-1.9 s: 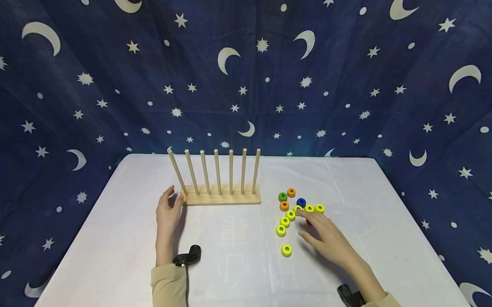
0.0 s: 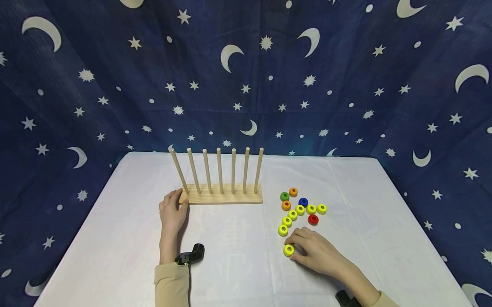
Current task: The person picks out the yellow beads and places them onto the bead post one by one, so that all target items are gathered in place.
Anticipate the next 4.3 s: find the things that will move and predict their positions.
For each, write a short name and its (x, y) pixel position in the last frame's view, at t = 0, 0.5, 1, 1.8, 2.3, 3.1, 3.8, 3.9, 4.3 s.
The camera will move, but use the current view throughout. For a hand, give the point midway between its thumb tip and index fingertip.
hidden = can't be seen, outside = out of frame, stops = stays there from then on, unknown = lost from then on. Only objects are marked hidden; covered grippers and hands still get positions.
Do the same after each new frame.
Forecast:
yellow bead: (289, 250) (289, 250) (290, 247) (285, 225) (280, 208) (274, 186) (269, 165) (268, 161) (266, 150)
right hand: (289, 254) (290, 254) (292, 251) (286, 229) (281, 212) (275, 189) (271, 167) (270, 163) (267, 151)

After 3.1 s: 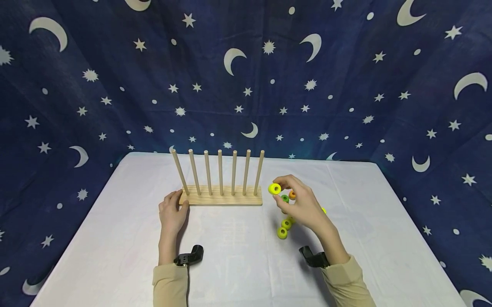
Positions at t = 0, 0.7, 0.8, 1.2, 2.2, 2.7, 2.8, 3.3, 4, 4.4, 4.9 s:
yellow bead: (274, 188) (270, 167) (269, 164) (267, 152) (264, 151) (262, 153) (262, 153) (262, 153) (255, 194) stops
right hand: (275, 191) (272, 169) (271, 165) (268, 154) (264, 152) (263, 154) (263, 154) (263, 155) (263, 158) (268, 165) (271, 182)

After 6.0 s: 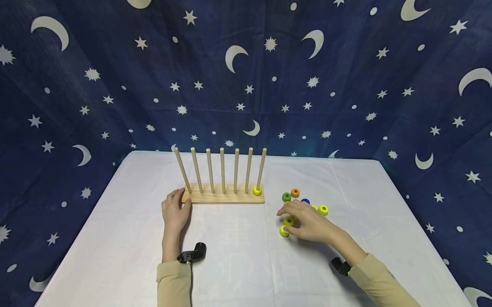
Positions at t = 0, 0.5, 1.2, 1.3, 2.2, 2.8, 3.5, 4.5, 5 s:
yellow bead: (284, 231) (284, 231) (285, 231) (284, 231) (281, 222) (278, 206) (279, 188) (274, 157) (269, 148)
right hand: (283, 223) (285, 232) (286, 234) (286, 234) (281, 225) (279, 208) (278, 190) (273, 158) (268, 148)

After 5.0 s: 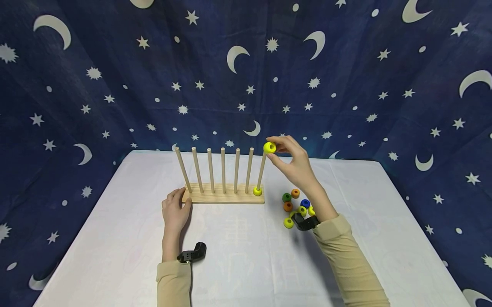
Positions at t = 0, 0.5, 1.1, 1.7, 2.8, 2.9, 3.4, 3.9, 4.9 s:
yellow bead: (270, 148) (267, 146) (267, 149) (265, 152) (258, 189) stops
right hand: (269, 148) (268, 145) (266, 148) (265, 151) (267, 155) (268, 157) (270, 171) (275, 185) (285, 214)

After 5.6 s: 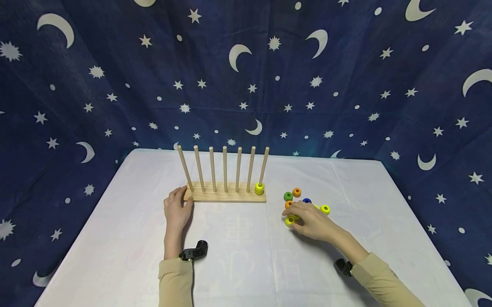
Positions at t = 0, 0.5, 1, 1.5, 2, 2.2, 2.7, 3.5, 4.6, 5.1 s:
yellow bead: (290, 221) (290, 220) (290, 221) (287, 218) (283, 207) (282, 204) (280, 191) (279, 175) (274, 156) (272, 150)
right hand: (288, 223) (287, 224) (288, 224) (285, 221) (282, 209) (280, 205) (279, 192) (278, 175) (273, 156) (271, 150)

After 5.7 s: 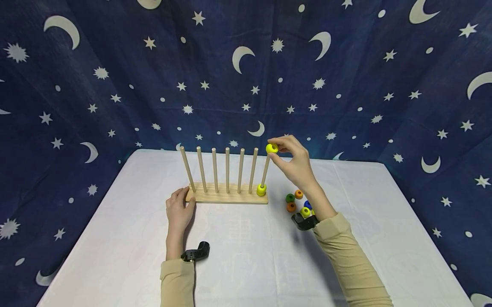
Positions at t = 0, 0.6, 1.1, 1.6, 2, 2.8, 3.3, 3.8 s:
yellow bead: (272, 148) (270, 150) (270, 152) (269, 153) (263, 185) stops
right hand: (270, 148) (270, 149) (269, 151) (271, 152) (274, 153) (290, 171) (305, 186) (319, 191)

